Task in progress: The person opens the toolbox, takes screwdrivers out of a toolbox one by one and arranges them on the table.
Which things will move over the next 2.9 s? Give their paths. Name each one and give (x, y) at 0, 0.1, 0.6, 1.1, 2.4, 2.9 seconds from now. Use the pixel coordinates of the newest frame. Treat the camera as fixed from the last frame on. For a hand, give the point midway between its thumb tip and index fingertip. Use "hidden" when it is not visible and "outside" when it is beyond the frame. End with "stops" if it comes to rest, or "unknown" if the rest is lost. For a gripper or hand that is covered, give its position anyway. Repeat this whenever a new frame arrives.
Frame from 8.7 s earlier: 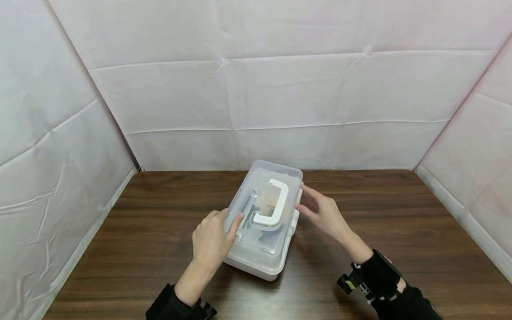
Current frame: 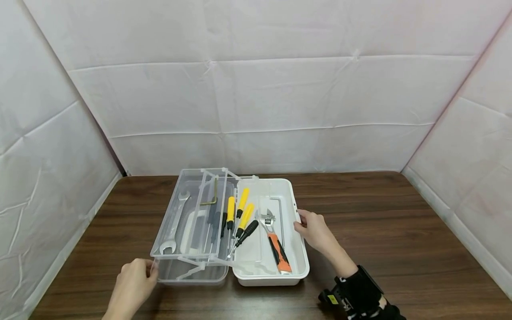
left hand: (163, 265) (164, 265) (153, 237) (170, 214) stops
right hand: (296, 214) (296, 214) (296, 214) (296, 214) (286, 205) (257, 196)

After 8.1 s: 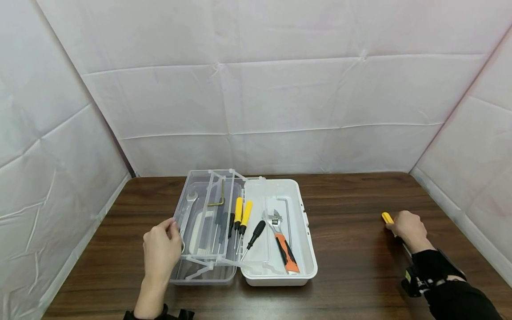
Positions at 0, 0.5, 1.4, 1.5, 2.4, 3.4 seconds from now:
right hand: (389, 227) (384, 215) (301, 191) (291, 192) (249, 210) (249, 210)

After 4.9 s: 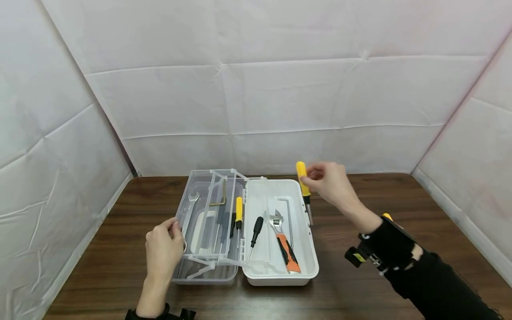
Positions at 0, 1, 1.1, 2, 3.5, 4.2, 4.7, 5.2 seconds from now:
yellow-handled screwdriver: (306, 192) (375, 223) (377, 225) (382, 232) stops
right hand: (303, 177) (368, 208) (369, 209) (376, 217) (271, 214) (257, 225) (258, 221) (257, 217)

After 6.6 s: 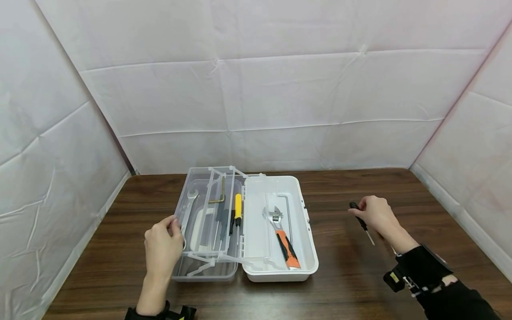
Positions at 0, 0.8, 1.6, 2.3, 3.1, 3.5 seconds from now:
right hand: (352, 211) (360, 217) (363, 214) (310, 197) (252, 202) unknown

